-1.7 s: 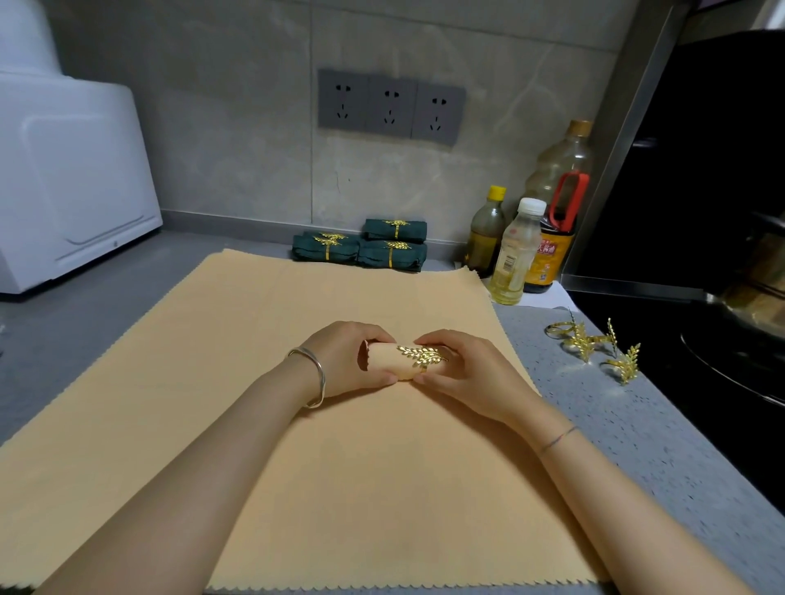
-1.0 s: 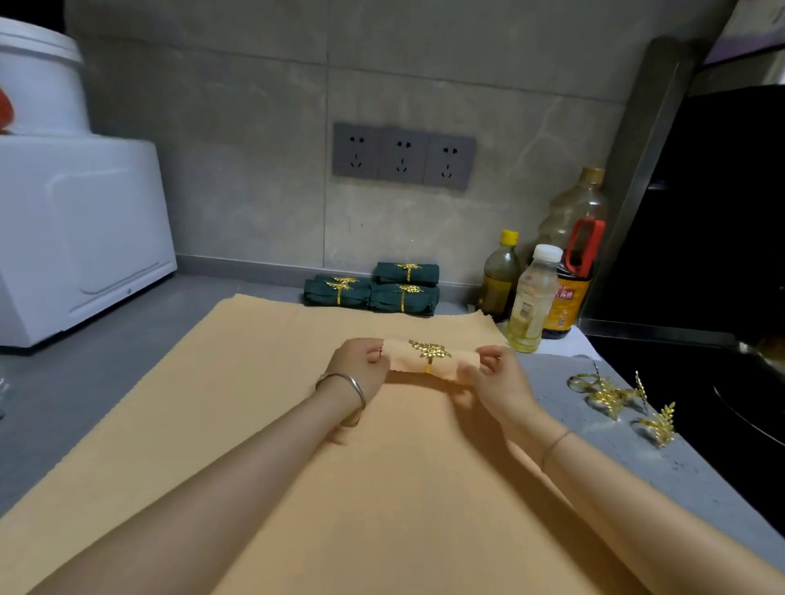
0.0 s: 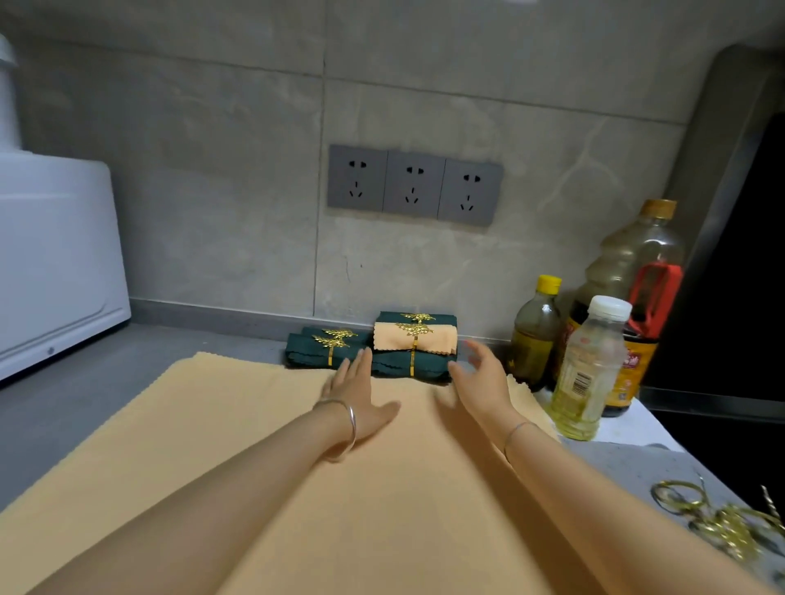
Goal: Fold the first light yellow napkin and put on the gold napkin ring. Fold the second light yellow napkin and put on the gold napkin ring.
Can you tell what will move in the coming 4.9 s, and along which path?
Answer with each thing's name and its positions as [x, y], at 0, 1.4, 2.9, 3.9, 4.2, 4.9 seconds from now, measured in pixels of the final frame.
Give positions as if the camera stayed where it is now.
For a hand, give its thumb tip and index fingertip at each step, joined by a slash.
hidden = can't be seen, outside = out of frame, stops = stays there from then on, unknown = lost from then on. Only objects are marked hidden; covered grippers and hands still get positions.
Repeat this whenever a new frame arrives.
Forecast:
light yellow cloth napkin: [343, 485] [350, 452] [389, 518] [386, 506] [374, 498] [375, 486]

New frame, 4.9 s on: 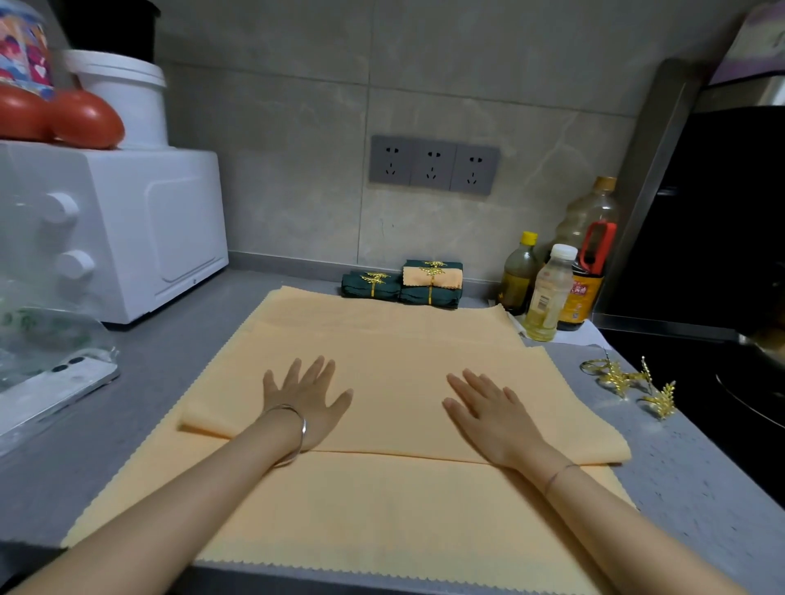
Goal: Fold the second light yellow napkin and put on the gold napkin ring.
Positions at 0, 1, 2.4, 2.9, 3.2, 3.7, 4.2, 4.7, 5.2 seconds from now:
light yellow cloth napkin: [399, 399] [407, 395] [406, 405] [411, 406] [411, 405] [412, 405] [422, 404] [411, 403] [395, 402]
left hand: [347, 388]/[331, 357] [360, 457]/[363, 398] [318, 368]/[303, 372] [382, 386]/[403, 363] [422, 398]/[417, 368] [420, 395]/[412, 366] [422, 396]/[413, 367] [411, 394]/[405, 364] [329, 384]/[324, 358]
right hand: [447, 398]/[448, 371] [484, 459]/[471, 408] [504, 394]/[524, 397] [503, 393]/[503, 385] [501, 385]/[496, 380] [443, 391]/[442, 367] [535, 397]/[545, 375] [433, 387]/[430, 375] [426, 388]/[429, 366]

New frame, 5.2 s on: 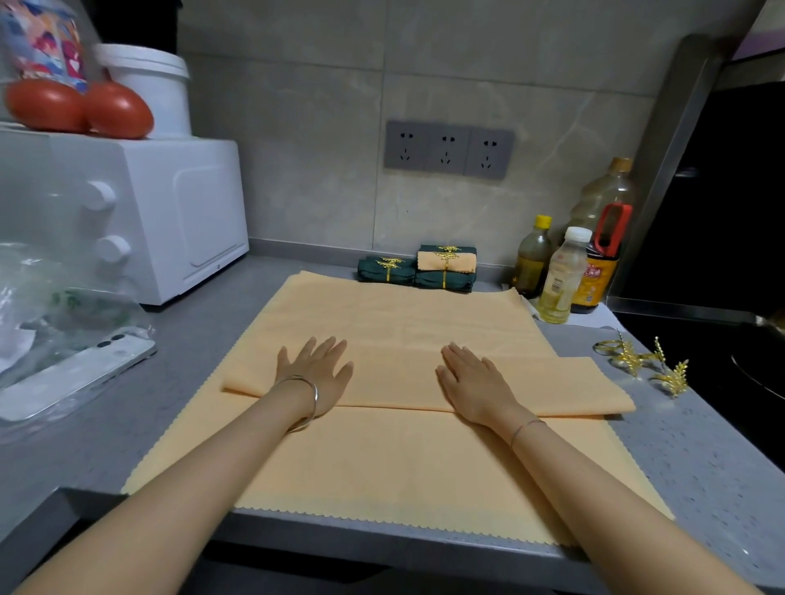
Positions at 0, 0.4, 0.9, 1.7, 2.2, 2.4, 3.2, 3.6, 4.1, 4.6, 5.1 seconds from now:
light yellow cloth napkin: [411, 378] [406, 379] [421, 377] [440, 406] [440, 414] [447, 404] [451, 343] [459, 346] [463, 361] stops
left hand: [348, 360]/[343, 337] [286, 344]/[254, 326] [401, 352]/[388, 342] [410, 403]/[385, 401] [459, 383]/[478, 383] [454, 367]/[474, 394] [418, 353]/[398, 361] [426, 359]/[406, 367] [431, 372]/[416, 382] [437, 366]/[418, 362] [454, 387]/[452, 358]
right hand: [441, 365]/[444, 345] [440, 365]/[447, 345] [397, 402]/[394, 398] [495, 411]/[478, 400] [483, 490]/[465, 478] [492, 429]/[477, 425] [476, 320]/[486, 331] [483, 353]/[511, 371] [493, 371]/[513, 390] [498, 367]/[509, 358] [481, 415]/[473, 370]

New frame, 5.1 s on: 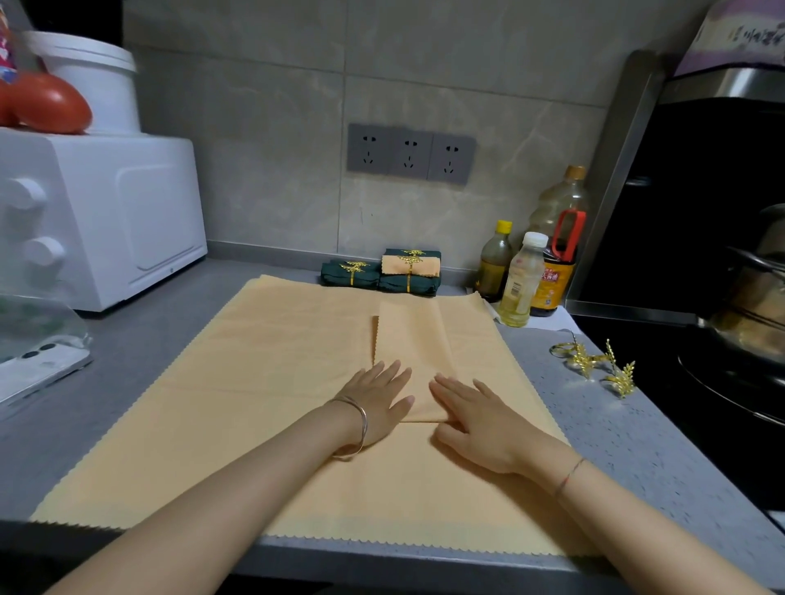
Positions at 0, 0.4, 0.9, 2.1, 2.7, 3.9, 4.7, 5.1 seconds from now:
light yellow cloth napkin: [413, 366] [419, 369] [429, 421] [425, 382] [421, 379] [428, 384] [431, 401] [427, 395]
left hand: [409, 394]/[409, 363] [384, 409]/[407, 364] [376, 439]/[421, 411] [409, 348]/[397, 336] [414, 346]/[413, 348] [412, 405]/[415, 369] [388, 408]/[386, 410] [389, 395]/[372, 390]
right hand: [434, 421]/[429, 376] [470, 400]/[433, 381] [475, 484]/[444, 415] [451, 385]/[466, 389] [437, 364]/[439, 337] [455, 411]/[444, 367] [474, 419]/[467, 416] [460, 391]/[482, 391]

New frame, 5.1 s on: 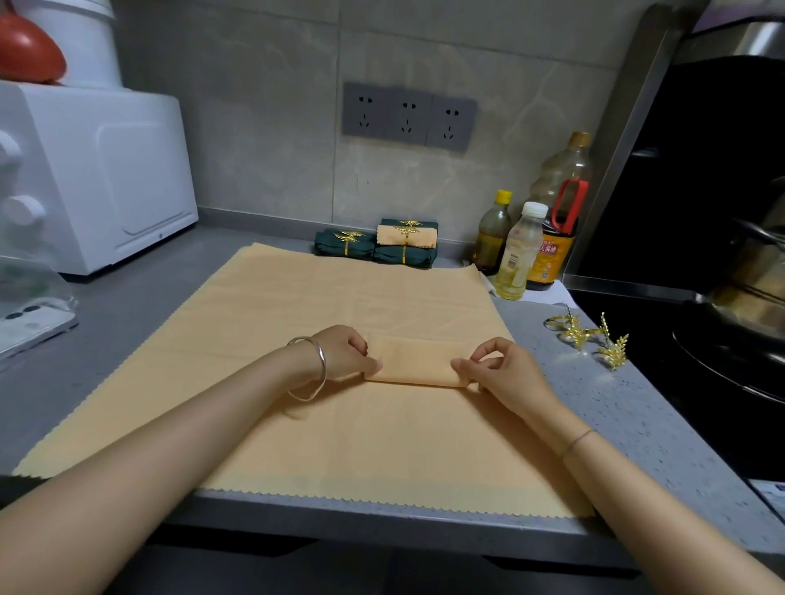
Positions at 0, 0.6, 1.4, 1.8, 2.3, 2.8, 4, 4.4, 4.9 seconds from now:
light yellow cloth napkin: [417, 363] [417, 361] [420, 365] [418, 381] [418, 373] [419, 368] [433, 355] [469, 341] [501, 346]
left hand: [379, 362]/[362, 357] [416, 342]/[415, 346] [412, 364]/[417, 350] [397, 389]/[390, 390] [388, 366]/[384, 361] [395, 344]/[386, 341] [445, 356]/[447, 336] [479, 345]/[473, 330] [511, 351]/[503, 334]
right hand: [451, 359]/[473, 360] [451, 353]/[461, 337] [429, 374]/[423, 343] [432, 381]/[438, 383] [450, 378]/[448, 372] [446, 362]/[452, 367] [454, 352]/[454, 344] [530, 323]/[547, 297] [601, 351]/[616, 352]

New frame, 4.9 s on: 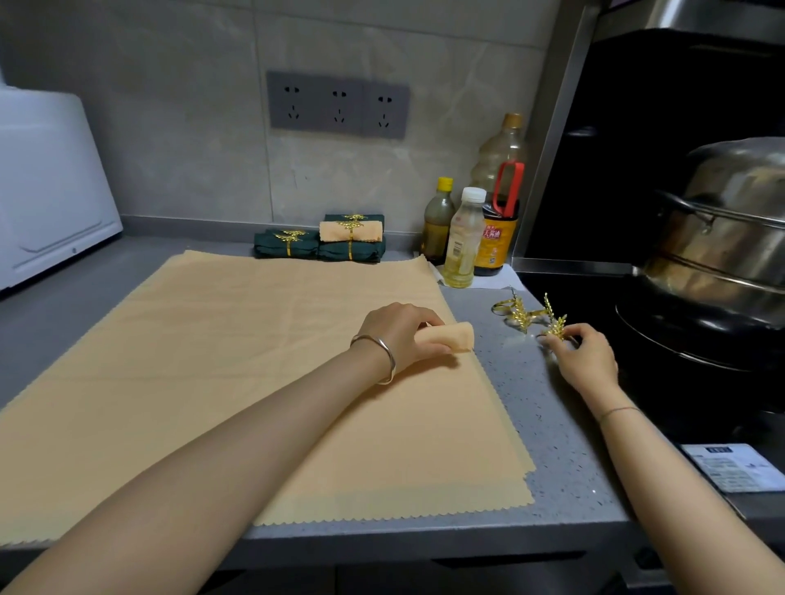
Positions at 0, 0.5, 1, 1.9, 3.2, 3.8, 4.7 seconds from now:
light yellow cloth napkin: [442, 337] [352, 306] [355, 320] [360, 337] [356, 335] [369, 339] [285, 199]
gold leaf napkin ring: [556, 329] [397, 314] [378, 317] [370, 334] [357, 331] [368, 330] [279, 192]
left hand: [451, 341]/[445, 324] [365, 312]/[361, 300] [370, 324]/[371, 307] [375, 344]/[378, 314] [352, 352]/[351, 329] [351, 327]/[326, 331] [247, 201]/[261, 194]
right hand: [544, 332]/[559, 331] [396, 325]/[406, 312] [383, 311]/[390, 309] [380, 342]/[378, 328] [354, 346]/[357, 321] [397, 328]/[412, 314] [309, 216]/[305, 196]

